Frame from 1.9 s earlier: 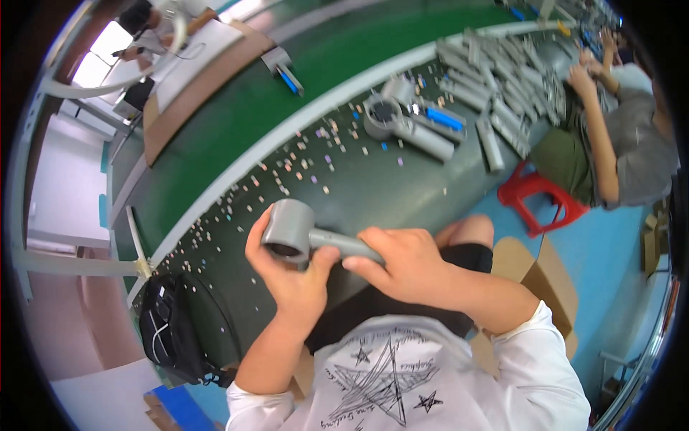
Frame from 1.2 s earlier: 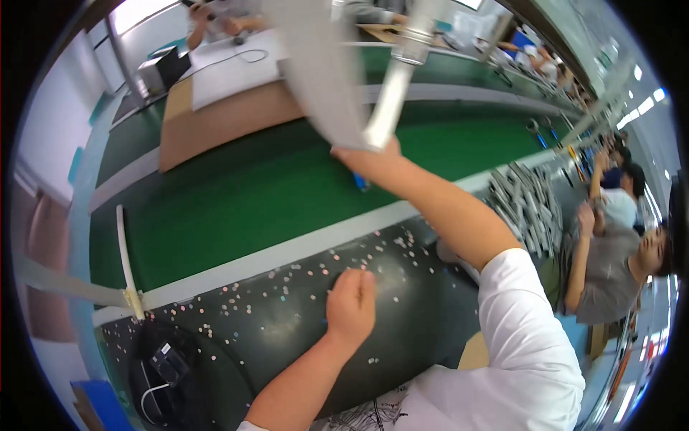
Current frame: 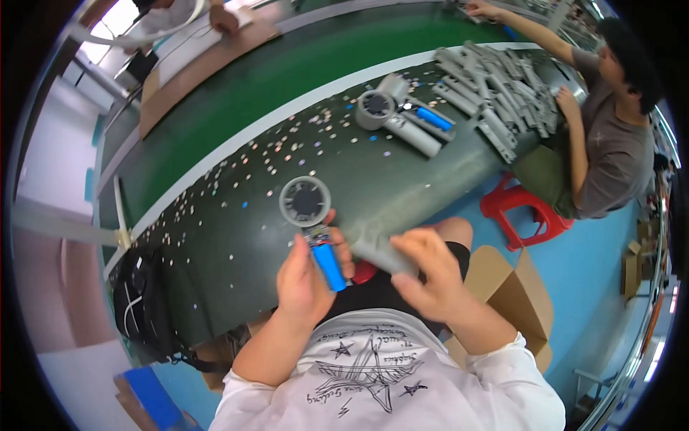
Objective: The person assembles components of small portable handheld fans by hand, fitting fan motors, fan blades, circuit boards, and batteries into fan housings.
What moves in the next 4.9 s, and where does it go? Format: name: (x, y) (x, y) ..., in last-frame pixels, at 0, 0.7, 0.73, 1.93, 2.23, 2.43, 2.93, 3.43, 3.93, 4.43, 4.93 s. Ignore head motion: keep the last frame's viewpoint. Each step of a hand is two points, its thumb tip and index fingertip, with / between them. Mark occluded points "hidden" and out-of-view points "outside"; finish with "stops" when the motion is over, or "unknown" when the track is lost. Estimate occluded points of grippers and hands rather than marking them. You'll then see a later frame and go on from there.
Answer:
grey fan body with blue battery and black hub: (317, 231) (315, 254) (316, 255) (324, 267) (321, 266) (320, 261) (329, 266) (327, 264) (319, 260) (324, 263) (326, 265)
grey handle cover: (381, 254) (364, 251) (366, 256) (352, 301) (354, 301) (376, 297) (351, 297) (352, 320) (352, 277) (347, 281) (346, 283)
left hand: (292, 234)/(329, 215) (293, 258)/(340, 238) (293, 259)/(340, 238) (302, 275)/(338, 253) (298, 269)/(338, 255) (296, 264)/(342, 249) (306, 271)/(341, 259) (305, 268)/(343, 249) (297, 267)/(328, 240) (301, 272)/(331, 242) (310, 276)/(333, 242)
right hand: (395, 276)/(395, 240) (359, 287)/(358, 237) (360, 287)/(359, 237) (354, 316)/(348, 282) (367, 308)/(351, 277) (376, 313)/(365, 279) (360, 309)/(348, 278) (366, 331)/(354, 300) (358, 305)/(363, 259) (352, 303)/(352, 262) (350, 301)/(355, 263)

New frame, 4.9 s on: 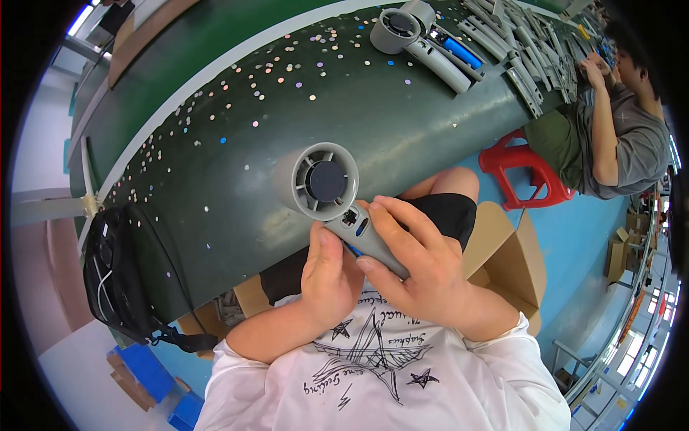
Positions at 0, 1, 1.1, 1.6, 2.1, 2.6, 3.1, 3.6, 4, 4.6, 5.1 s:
grey fan body with blue battery and black hub: (338, 213) (341, 214) (341, 214) (334, 203) (306, 208) (315, 245) (308, 145) outside outside hidden hidden
grey handle cover: (366, 239) (370, 239) (370, 239) (359, 224) (363, 239) (369, 267) (349, 161) hidden hidden hidden hidden
left hand: (314, 229)/(342, 183) (330, 233)/(352, 185) (332, 233)/(353, 185) (345, 217)/(368, 191) (331, 246)/(261, 163) (360, 277)/(248, 202) (327, 146)/(254, 98) (294, 74)/(302, 90) (294, 68)/(300, 84) (289, 77)/(298, 92) (258, 91)/(271, 111)
right hand: (365, 261)/(375, 211) (370, 256)/(379, 215) (370, 255)/(378, 214) (374, 256)/(374, 198) (380, 271)/(391, 223) (385, 289)/(402, 250) (348, 172)/(373, 158) outside outside outside outside

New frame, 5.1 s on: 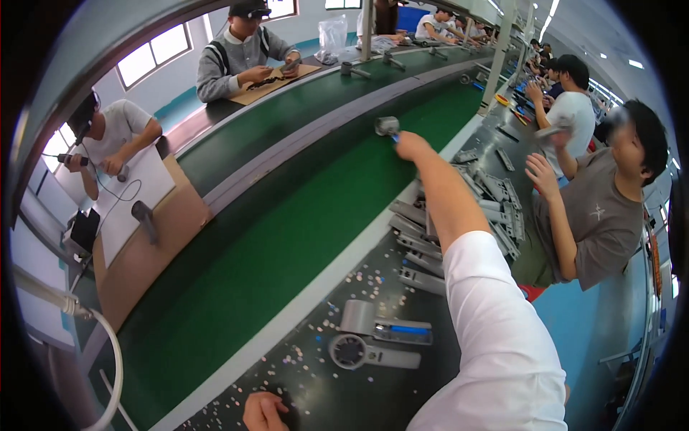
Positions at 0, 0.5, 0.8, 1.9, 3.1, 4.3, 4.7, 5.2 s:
grey fan body with blue battery and white hub: (391, 130) outside outside outside outside outside outside outside
grey handle cover: (422, 281) (422, 281) (405, 269) outside outside stops
left hand: (261, 397)/(276, 403) outside/(312, 410) outside outside outside outside outside outside
right hand: (397, 143)/(398, 143) outside/(350, 423) (406, 279)/(411, 269) outside outside outside stops

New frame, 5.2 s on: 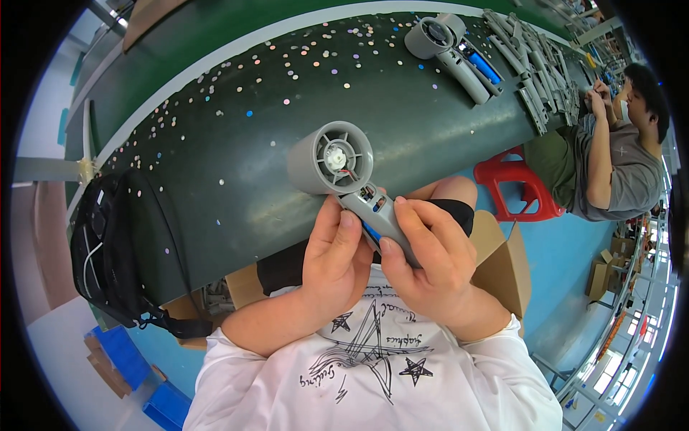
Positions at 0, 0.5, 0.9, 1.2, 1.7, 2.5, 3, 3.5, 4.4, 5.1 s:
grey fan body with blue battery and white hub: (351, 192) (324, 190) (301, 198) (305, 217) (300, 202) outside stops
grey handle cover: (381, 218) (357, 203) (368, 226) (380, 242) (377, 217) hidden hidden hidden hidden hidden
grey fan body with blue battery and black hub: (446, 55) (446, 55) (446, 55) (446, 55) (446, 55) (446, 55) (396, 98) (363, 166) (345, 173) (338, 173)
grey handle cover: (465, 78) (465, 78) (465, 78) (465, 78) (465, 78) (465, 78) (418, 122) (391, 197) (375, 202) (425, 206)
left hand: (343, 213)/(356, 173) (338, 207)/(363, 173) (338, 222)/(275, 144) (371, 249)/(272, 155) (361, 222)/(261, 148) (334, 96)/(336, 106) (383, 142)/(376, 126) (374, 192)/(384, 154) (303, 173)/(366, 134) (306, 173)/(363, 140)
right hand: (388, 237)/(402, 204) (365, 242)/(367, 199) (385, 260)/(395, 211) (383, 268)/(403, 222) (386, 244)/(401, 196) outside (416, 140)/(421, 110) (398, 219)/(391, 205) (380, 232)/(402, 193) (423, 241)/(449, 199)

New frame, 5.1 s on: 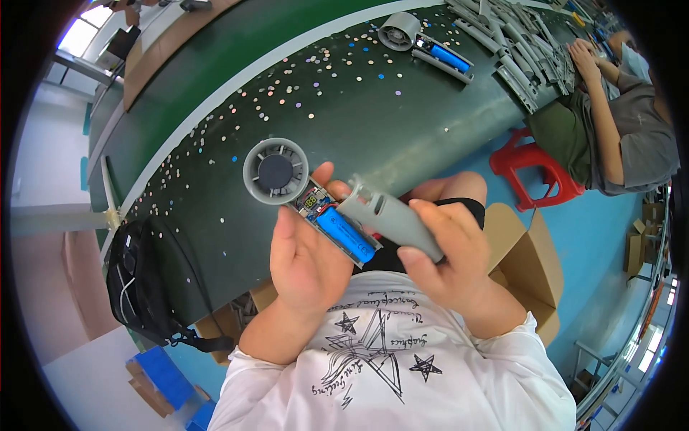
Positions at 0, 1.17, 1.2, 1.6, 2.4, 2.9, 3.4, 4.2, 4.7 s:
grey fan body with blue battery and black hub: (308, 200) (334, 212) (333, 213) (337, 213) (345, 210) (347, 211) (347, 208) (334, 209) (331, 231)
grey handle cover: (392, 218) (363, 261) (362, 263) (339, 288) (389, 239) (378, 241) (374, 235) (375, 231) (383, 252)
left hand: (277, 206)/(325, 167) (317, 224)/(345, 175) (317, 224)/(343, 175) (323, 223)/(351, 176) (359, 236)/(357, 177) (361, 239)/(354, 177) (369, 238)/(350, 172) (358, 240)/(307, 168) (375, 263)/(275, 193)
right hand: (399, 251)/(414, 206) (379, 284)/(371, 237) (381, 287)/(370, 240) (365, 307)/(356, 262) (407, 264)/(414, 222) (392, 270)/(397, 231) (387, 267)/(394, 228) (392, 267)/(392, 229) (393, 275)/(400, 241)

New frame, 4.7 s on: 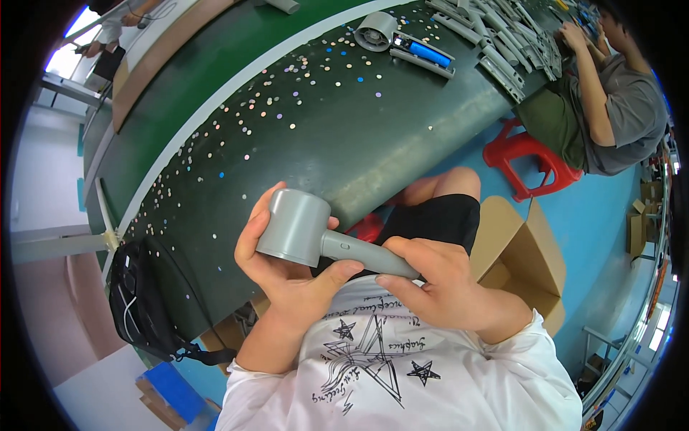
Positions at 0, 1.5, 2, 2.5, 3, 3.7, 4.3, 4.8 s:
grey fan body with blue battery and black hub: (323, 240) (187, 9) stops
grey handheld fan: (282, 4) (282, 4) (262, 58) (183, 63) (152, 43) stops
grey fan body with blue battery and white hub: (401, 42) (401, 42) (401, 42) (401, 42) (401, 42) (312, 59) (316, 109) (301, 214)
left hand: (363, 271)/(257, 211) (267, 113)/(275, 121) (241, 102)/(250, 91) (187, 60)/(188, 64) (244, 21)/(238, 15) (296, 76)/(282, 64) (228, 137)/(273, 113) (289, 226)/(323, 185)
right hand: (383, 281)/(387, 247) (219, 5)/outside (281, 55)/(262, 75) outside outside outside (355, 150)/(362, 115) (352, 271)/(350, 224)

